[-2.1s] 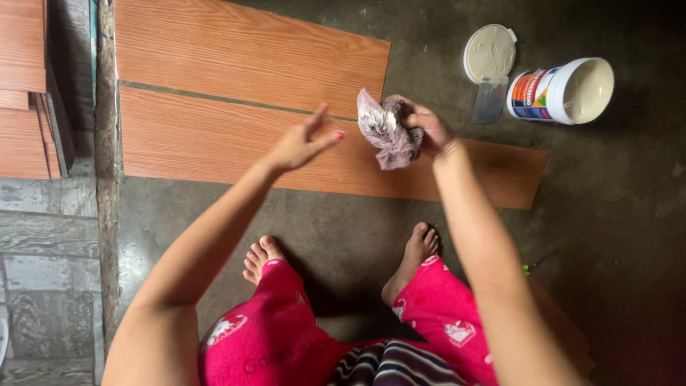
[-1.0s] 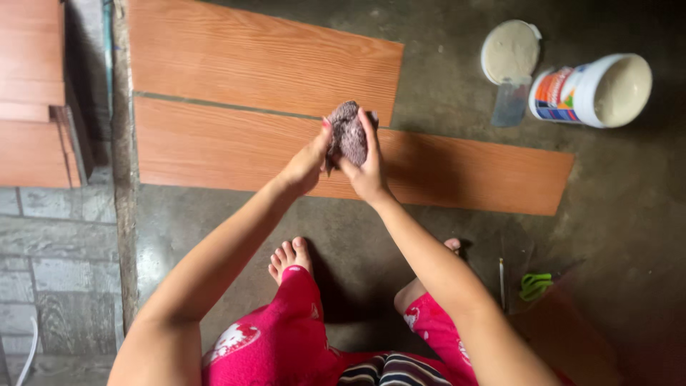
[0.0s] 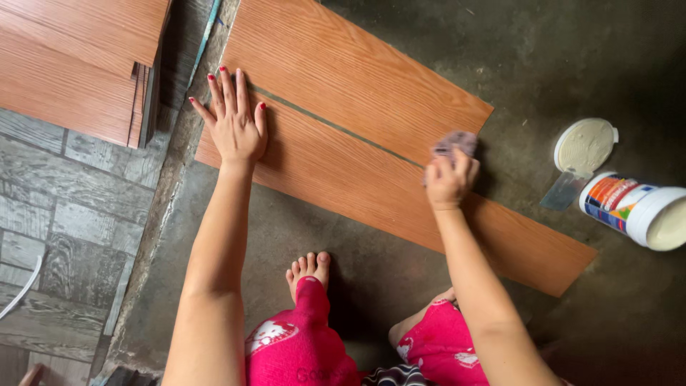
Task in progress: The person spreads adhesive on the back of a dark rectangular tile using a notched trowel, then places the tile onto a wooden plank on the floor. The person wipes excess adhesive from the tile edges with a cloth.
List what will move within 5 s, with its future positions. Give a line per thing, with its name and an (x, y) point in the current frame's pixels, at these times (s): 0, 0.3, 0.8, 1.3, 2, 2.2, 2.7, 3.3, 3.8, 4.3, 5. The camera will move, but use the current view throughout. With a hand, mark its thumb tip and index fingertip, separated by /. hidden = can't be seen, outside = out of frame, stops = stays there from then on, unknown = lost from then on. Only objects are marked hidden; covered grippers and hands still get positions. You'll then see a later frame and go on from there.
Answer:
mauve cloth rag: (453, 148) (359, 89) (414, 105) (402, 88) (471, 102) (479, 103) (449, 149) (389, 133) (396, 135) (459, 162) (467, 153)
left hand: (261, 101)/(235, 68) (262, 99)/(235, 67) (257, 102)/(234, 70) (256, 98)/(232, 67) (254, 98)/(233, 66) (257, 97)/(233, 66) (259, 102)/(233, 70) (262, 102)/(235, 69) (263, 94)/(235, 60) (375, 125)/(370, 84) (432, 161)/(444, 129)
right hand: (436, 159)/(435, 154) (340, 104)/(336, 93) (398, 121)/(396, 120) (386, 105)/(382, 91) (458, 112)/(454, 107) (468, 119)/(467, 112) (436, 164)/(433, 157) (377, 151)/(374, 147) (382, 146)/(380, 142) (451, 171)/(452, 168) (463, 156)/(465, 157)

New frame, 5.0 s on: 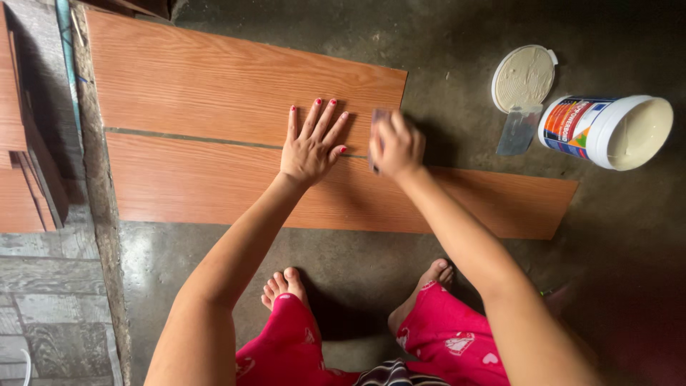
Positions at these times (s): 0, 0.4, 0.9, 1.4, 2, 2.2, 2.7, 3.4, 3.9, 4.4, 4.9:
mauve cloth rag: (379, 127) (406, 62) (361, 176) (283, 84) (88, 30) (191, 44) (330, 90) (115, 130) (339, 161) (305, 112) (397, 77)
left hand: (346, 147)/(346, 110) (347, 147)/(347, 110) (335, 149)/(334, 111) (166, 149)/(118, 127) (171, 156)/(141, 127) (168, 157)/(137, 127) (155, 156)/(102, 142) (128, 168)/(81, 160) (124, 162)/(80, 154) (206, 132)/(165, 107) (209, 129)/(163, 106)
right hand: (376, 131)/(378, 132) (400, 67)/(405, 66) (361, 171)/(362, 170) (272, 102)/(270, 84) (103, 57)/(78, 42) (189, 64)/(176, 48) (316, 96)/(318, 92) (143, 144)/(133, 146) (345, 171)/(343, 173) (301, 125)/(300, 125) (390, 83)/(392, 77)

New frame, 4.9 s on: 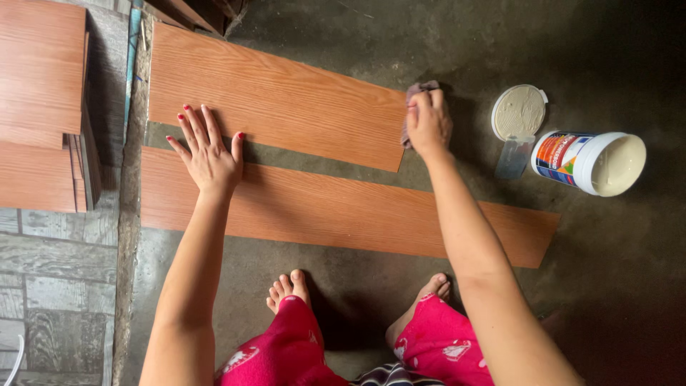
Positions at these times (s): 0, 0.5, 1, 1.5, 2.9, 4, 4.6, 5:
mauve cloth rag: (418, 101) (324, 185) (110, 150) (327, 180) (260, 50) (123, 48) (353, 19) (383, 24)
left hand: (240, 130)/(201, 105) (172, 199)/(124, 191) (181, 203)/(138, 191) (181, 202)/(137, 191) (214, 127)/(173, 102) (192, 155)/(141, 143) (193, 150)/(137, 138) (191, 157)/(135, 144)
right hand: (411, 106)/(413, 101) (328, 205)/(321, 200) (126, 170)/(112, 164) (330, 200)/(322, 192) (256, 78)/(253, 71) (129, 83)/(115, 65) (352, 25)/outside (340, 142)/(357, 110)

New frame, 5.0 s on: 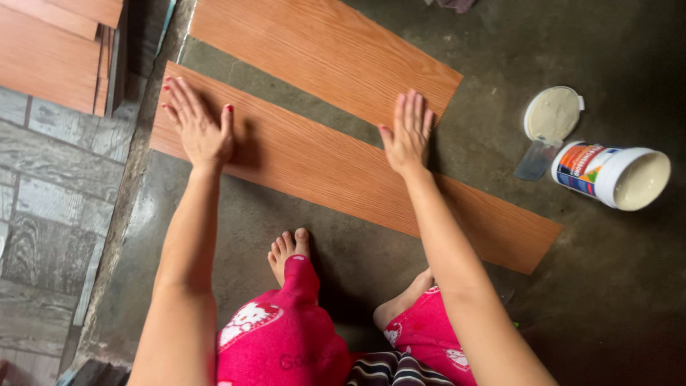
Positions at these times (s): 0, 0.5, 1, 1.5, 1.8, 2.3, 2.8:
long narrow wood-grain plank: (354, 174) (358, 178) (374, 171) stops
left hand: (230, 105)/(177, 80) (173, 97)/(143, 82) (181, 75)/(179, 65) (203, 78)/(192, 56) (303, 147)/(301, 101) (313, 129)/(294, 78) (294, 130)/(267, 78)
right hand: (382, 119)/(405, 90) (434, 213)/(456, 193) (446, 203)/(478, 178) (448, 200)/(480, 178) (433, 192)/(464, 170) (342, 190)/(365, 155) (343, 191)/(358, 158)

